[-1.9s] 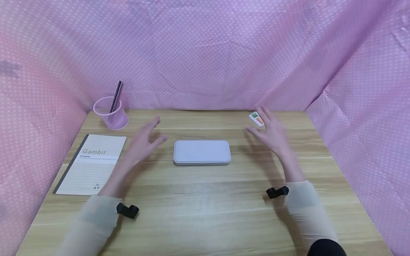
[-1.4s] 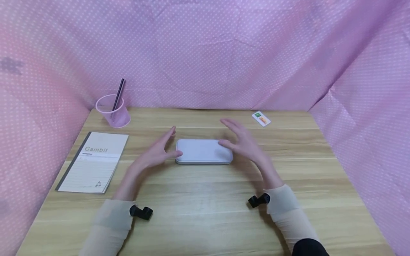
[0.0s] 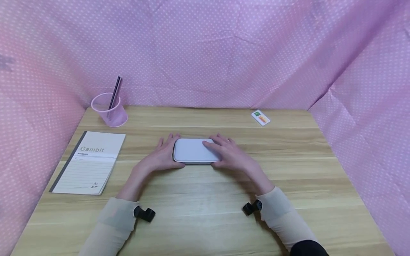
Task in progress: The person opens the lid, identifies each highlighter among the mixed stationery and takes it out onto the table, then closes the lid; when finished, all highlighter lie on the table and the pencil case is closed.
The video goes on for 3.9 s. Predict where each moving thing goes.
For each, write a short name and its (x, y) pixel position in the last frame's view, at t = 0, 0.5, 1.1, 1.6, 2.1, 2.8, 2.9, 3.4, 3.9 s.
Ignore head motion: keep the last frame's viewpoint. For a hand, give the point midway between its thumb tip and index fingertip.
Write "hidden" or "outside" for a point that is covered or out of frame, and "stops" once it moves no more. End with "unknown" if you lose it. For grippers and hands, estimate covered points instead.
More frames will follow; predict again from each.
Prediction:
right hand: (206, 155) (205, 154) (205, 154) (206, 154) (206, 153) (208, 147) (208, 145) (214, 131) (217, 116)

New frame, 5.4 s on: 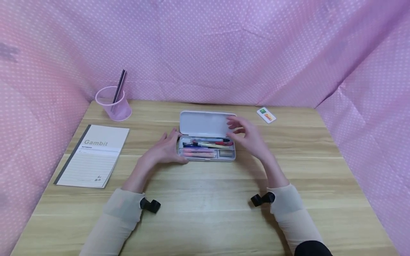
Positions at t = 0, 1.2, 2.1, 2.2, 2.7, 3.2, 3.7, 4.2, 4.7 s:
yellow highlighter: (217, 146) (215, 145) (213, 145) (213, 145) (220, 145) (251, 135) (257, 136) stops
right hand: (226, 125) (217, 147) (217, 148) (217, 148) (226, 147) (257, 137) (262, 136) stops

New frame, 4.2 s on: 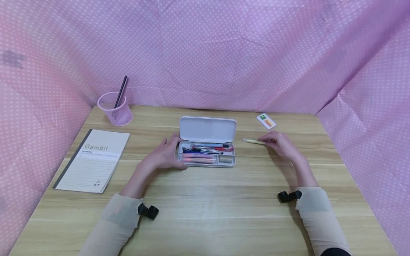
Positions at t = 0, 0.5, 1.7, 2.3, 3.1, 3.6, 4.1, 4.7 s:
right hand: (262, 143) (262, 143) (240, 137) (208, 146) (210, 149) (211, 150) stops

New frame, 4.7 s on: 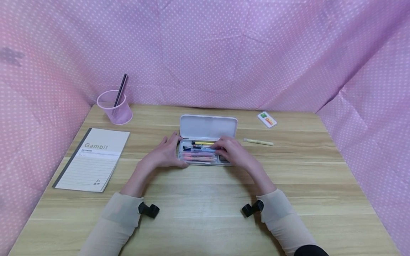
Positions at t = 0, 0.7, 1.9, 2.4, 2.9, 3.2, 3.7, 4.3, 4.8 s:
blue highlighter: (208, 148) (232, 147) (257, 148) (258, 149) (257, 148) (260, 146) stops
right hand: (212, 151) (240, 147) (263, 149) (264, 150) (264, 149) (263, 145) (232, 144) (202, 156) (202, 159)

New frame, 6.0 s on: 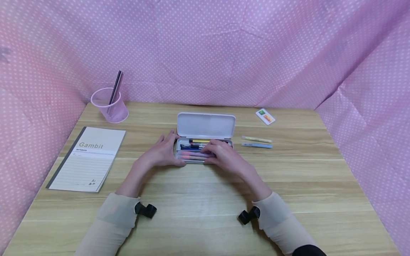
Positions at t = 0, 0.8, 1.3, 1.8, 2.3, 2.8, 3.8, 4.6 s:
purple highlighter: (197, 154) (197, 153) (221, 149) (250, 146) (255, 149) (255, 152) stops
right hand: (200, 158) (202, 155) (231, 151) (260, 148) (264, 152) (265, 154) (264, 154) (241, 144)

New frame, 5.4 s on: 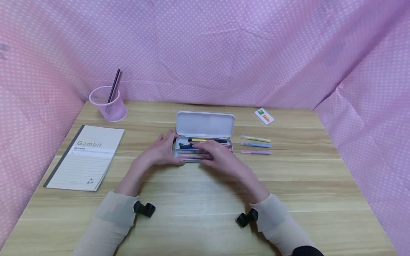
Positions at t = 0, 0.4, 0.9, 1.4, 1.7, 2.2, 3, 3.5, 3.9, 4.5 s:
peach-pink highlighter: (195, 156) (195, 155) (195, 156) (195, 156) (195, 156) (195, 156) (217, 154) (248, 156) (253, 158) (254, 158)
right hand: (195, 155) (197, 159) (198, 160) (197, 160) (197, 160) (198, 160) (225, 157) (254, 157) (260, 159) (261, 159)

